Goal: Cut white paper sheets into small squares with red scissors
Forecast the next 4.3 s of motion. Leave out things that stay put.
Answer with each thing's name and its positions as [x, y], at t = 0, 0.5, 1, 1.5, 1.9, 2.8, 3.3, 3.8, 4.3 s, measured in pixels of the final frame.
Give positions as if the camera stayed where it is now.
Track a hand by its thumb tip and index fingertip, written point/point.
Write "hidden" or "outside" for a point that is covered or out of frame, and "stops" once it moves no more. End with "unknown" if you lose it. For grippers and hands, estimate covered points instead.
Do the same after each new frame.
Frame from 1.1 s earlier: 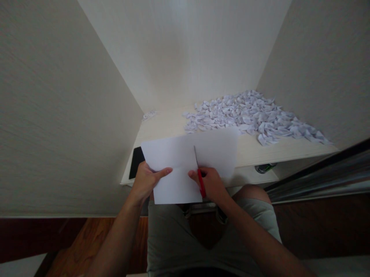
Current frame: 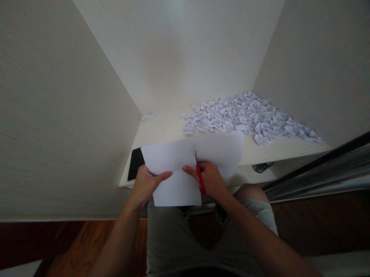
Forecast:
red-handled scissors: [199, 170] [199, 169] [199, 169] [202, 171] [203, 183] [204, 181] [207, 178] [203, 173] [200, 169]
white paper sheet: [173, 172] [174, 171] [174, 170] [173, 171] [172, 171] [172, 177] [177, 184] [175, 181] [175, 176]
white paper half-sheet: [220, 155] [216, 152] [216, 150] [218, 152] [212, 150] [214, 154] [227, 160] [224, 157] [218, 156]
left hand: [173, 171]/[167, 162] [173, 171]/[167, 162] [173, 171]/[168, 161] [172, 170]/[165, 161] [170, 170]/[163, 157] [169, 176]/[164, 164] [173, 181]/[168, 169] [173, 179]/[167, 167] [174, 176]/[168, 166]
right hand: [182, 166]/[189, 177] [185, 162]/[194, 177] [184, 163]/[188, 171] [185, 166]/[189, 179] [186, 179]/[193, 191] [188, 177]/[188, 188] [191, 172]/[191, 182] [187, 168]/[191, 176] [187, 161]/[193, 177]

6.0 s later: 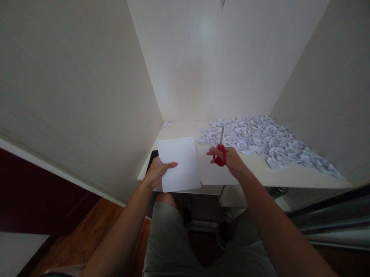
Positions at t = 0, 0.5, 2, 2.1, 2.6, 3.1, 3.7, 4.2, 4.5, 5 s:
red-handled scissors: [221, 149] [205, 145] [196, 146] [197, 147] [201, 150] [198, 150] [201, 155] [201, 150] [202, 152] [207, 150]
white paper sheet: [179, 163] [181, 149] [177, 144] [178, 145] [178, 151] [179, 152] [182, 140] [175, 149] [177, 153] [183, 152]
left hand: [178, 163]/[175, 155] [178, 148]/[173, 140] [174, 151]/[170, 143] [174, 151]/[170, 144] [176, 154]/[171, 149] [177, 151]/[171, 146] [173, 155]/[171, 150] [164, 154]/[161, 150] [167, 156]/[164, 153] [173, 155]/[170, 150]
right hand: [205, 148]/[207, 153] [192, 147]/[202, 149] [185, 147]/[191, 151] [185, 148]/[192, 152] [190, 148]/[195, 150] [186, 149]/[195, 155] [191, 148]/[196, 154] [190, 152]/[199, 154] [191, 153]/[202, 156] [197, 151]/[206, 154]

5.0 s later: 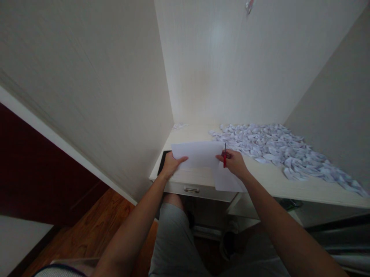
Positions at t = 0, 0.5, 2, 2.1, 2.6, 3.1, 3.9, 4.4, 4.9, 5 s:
red-handled scissors: [225, 155] [225, 157] hidden [219, 138] [204, 125] [212, 148] [214, 149] [222, 146] [226, 145] [226, 144]
white paper sheet: [198, 155] [198, 156] [197, 151] [195, 148] [192, 148] [193, 152] [194, 150] [199, 136] stops
left hand: [188, 157]/[184, 152] [189, 157]/[185, 153] [187, 156]/[184, 151] [184, 154]/[180, 148] [188, 150]/[185, 147] [189, 151]/[185, 147] [189, 149]/[187, 146] [187, 150]/[186, 145] [193, 149]/[189, 141] [195, 148]/[191, 140]

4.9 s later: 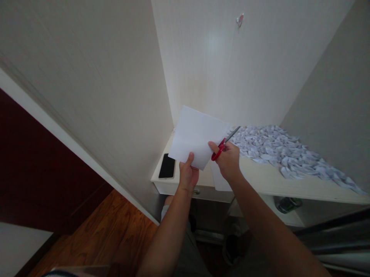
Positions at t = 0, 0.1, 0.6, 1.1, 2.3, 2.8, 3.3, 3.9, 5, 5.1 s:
red-handled scissors: [223, 145] [222, 145] [227, 142] [216, 189] [216, 222] [217, 222] [218, 221] [221, 220] [228, 215] [228, 215]
white paper sheet: [198, 138] [198, 138] [201, 136] [205, 125] [214, 167] [215, 169] [216, 168] [218, 166] [224, 162] [224, 162]
left hand: [192, 150]/[188, 143] [194, 149]/[190, 142] [198, 149]/[191, 141] [192, 140]/[185, 131] [199, 173]/[194, 161] [200, 172]/[195, 160] [200, 172]/[195, 160] [201, 171]/[197, 160] [208, 169]/[202, 157] [209, 169]/[203, 158]
right hand: [208, 141]/[213, 146] [207, 141]/[212, 145] [211, 139]/[215, 143] [208, 184]/[203, 182] [197, 220]/[201, 225] [200, 217]/[208, 228] [201, 216]/[209, 228] [206, 210]/[209, 229] [213, 206]/[217, 225] [213, 206]/[218, 224]

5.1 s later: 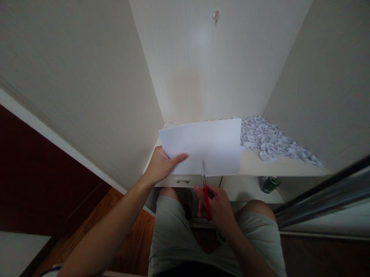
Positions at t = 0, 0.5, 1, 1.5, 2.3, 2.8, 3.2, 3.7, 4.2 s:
red-handled scissors: [206, 191] [207, 193] [207, 193] [206, 198] [214, 191] [212, 184] [210, 181] stops
white paper sheet: [202, 148] [204, 150] [202, 149] [197, 142] [204, 149] [208, 150] stops
left hand: [188, 154]/[184, 146] [188, 156]/[185, 148] [188, 156]/[184, 148] [183, 150]/[180, 142] [195, 154]/[190, 146] stops
right hand: [192, 185]/[198, 200] [194, 185]/[199, 205] [194, 184]/[199, 203] [193, 194]/[201, 206] [202, 184]/[204, 201] [200, 177]/[205, 192] [200, 173]/[203, 188] [198, 171]/[201, 185] [199, 169]/[203, 188]

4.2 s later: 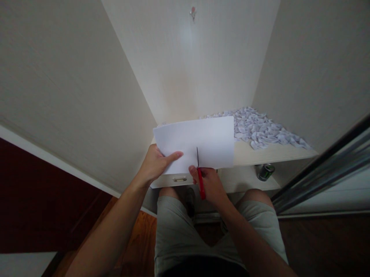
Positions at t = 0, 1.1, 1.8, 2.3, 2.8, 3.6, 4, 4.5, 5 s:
red-handled scissors: [199, 173] [197, 173] [206, 183] [203, 179] [200, 169] stops
white paper sheet: [195, 145] [192, 146] [188, 146] [189, 144] [195, 150] [195, 151] [193, 150] [192, 151] [194, 154]
left hand: [183, 152]/[179, 143] [181, 152]/[176, 143] [179, 151]/[175, 144] [180, 151]/[176, 144] [182, 155]/[179, 147] [182, 156]/[178, 149] [182, 156]/[178, 150] [181, 157]/[177, 151] [182, 160]/[180, 155]
right hand: [188, 164]/[194, 182] [186, 167]/[189, 181] [194, 179]/[200, 195] [190, 172]/[192, 190] [188, 161]/[194, 180] [185, 162]/[193, 179] [185, 162]/[191, 180] [185, 162]/[190, 180] [184, 160]/[188, 174]

